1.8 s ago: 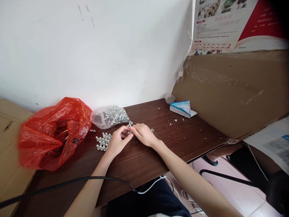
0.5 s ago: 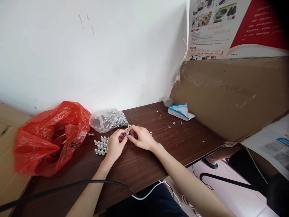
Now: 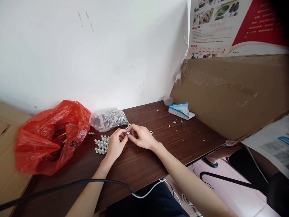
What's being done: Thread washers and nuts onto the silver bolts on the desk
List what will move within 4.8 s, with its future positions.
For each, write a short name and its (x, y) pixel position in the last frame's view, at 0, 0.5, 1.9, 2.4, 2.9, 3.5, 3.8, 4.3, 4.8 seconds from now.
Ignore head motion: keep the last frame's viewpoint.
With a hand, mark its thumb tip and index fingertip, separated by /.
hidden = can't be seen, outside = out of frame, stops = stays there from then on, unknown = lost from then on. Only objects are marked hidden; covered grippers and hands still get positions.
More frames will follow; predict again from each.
right hand: (129, 135)/(129, 132) (129, 134)/(131, 134) (129, 136)/(130, 136) (131, 137)/(129, 136) (128, 136)/(130, 136) (129, 130)/(133, 137) stops

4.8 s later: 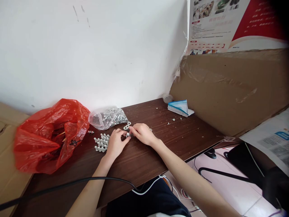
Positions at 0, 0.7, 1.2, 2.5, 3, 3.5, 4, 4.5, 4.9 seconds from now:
right hand: (129, 128)/(132, 135) (126, 134)/(126, 136) (126, 133)/(130, 138) (126, 135)/(127, 137) (127, 132)/(131, 136) (126, 136)/(127, 137) (127, 132)/(130, 135) (125, 136)/(126, 137) (126, 133)/(128, 134)

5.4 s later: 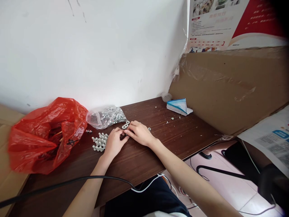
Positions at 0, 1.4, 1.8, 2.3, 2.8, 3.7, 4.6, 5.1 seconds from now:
right hand: (125, 131)/(129, 134) (126, 128)/(130, 135) (126, 130)/(129, 136) (124, 135)/(124, 135) (127, 131)/(124, 130) (128, 129)/(126, 128) stops

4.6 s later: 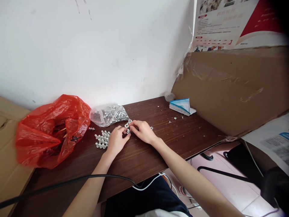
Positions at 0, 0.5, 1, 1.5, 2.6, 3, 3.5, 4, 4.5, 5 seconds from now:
silver bolt: (128, 131) (128, 131) (128, 131) (127, 132) (130, 125) stops
left hand: (129, 133)/(129, 132) (129, 134)/(129, 131) (129, 133)/(129, 131) (129, 133)/(129, 132) (128, 127)/(127, 124) (127, 128)/(126, 124) (130, 128)/(128, 126) (131, 129)/(129, 126) (128, 126)/(127, 126) (128, 126)/(127, 123)

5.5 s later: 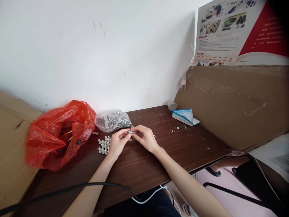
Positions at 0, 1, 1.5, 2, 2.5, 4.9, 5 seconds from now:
silver bolt: (133, 132) (132, 132) (132, 132) (133, 131) (143, 127) (151, 127) (151, 127)
left hand: (133, 134)/(131, 129) (131, 133)/(131, 130) (131, 132)/(131, 130) (131, 133)/(131, 130) (128, 134)/(132, 133) (120, 135)/(126, 133) (117, 135)/(122, 133)
right hand: (132, 133)/(131, 132) (133, 133)/(132, 134) (133, 133)/(132, 134) (132, 132)/(132, 131) (143, 126)/(142, 126) (133, 143)/(124, 145) (133, 135)/(126, 136)

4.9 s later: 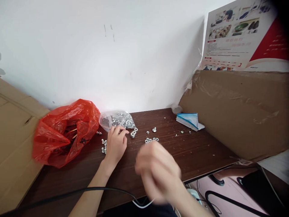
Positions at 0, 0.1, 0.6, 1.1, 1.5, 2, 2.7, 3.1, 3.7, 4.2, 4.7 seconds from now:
flat silver washer: hidden hidden hidden hidden (134, 131) (134, 131) (128, 138) (127, 141) (128, 141) (129, 142) (128, 135)
left hand: (123, 136)/(129, 134) (121, 135)/(126, 133) (116, 138)/(121, 136) (118, 138)/(120, 134) (116, 138)/(119, 131) (119, 138)/(122, 132) (127, 139)/(129, 126) (126, 141)/(127, 134) (128, 141)/(127, 141) (129, 142)/(129, 143) (129, 135)/(130, 137)
right hand: (138, 144)/(128, 146) (137, 136)/(130, 137) (134, 135)/(131, 134) (134, 134)/(132, 131) (134, 133)/(132, 130) (134, 132)/(132, 130) (130, 140)/(127, 139) (129, 142)/(127, 141) (140, 128)/(137, 127) (149, 123)/(146, 123) (152, 127)/(149, 127)

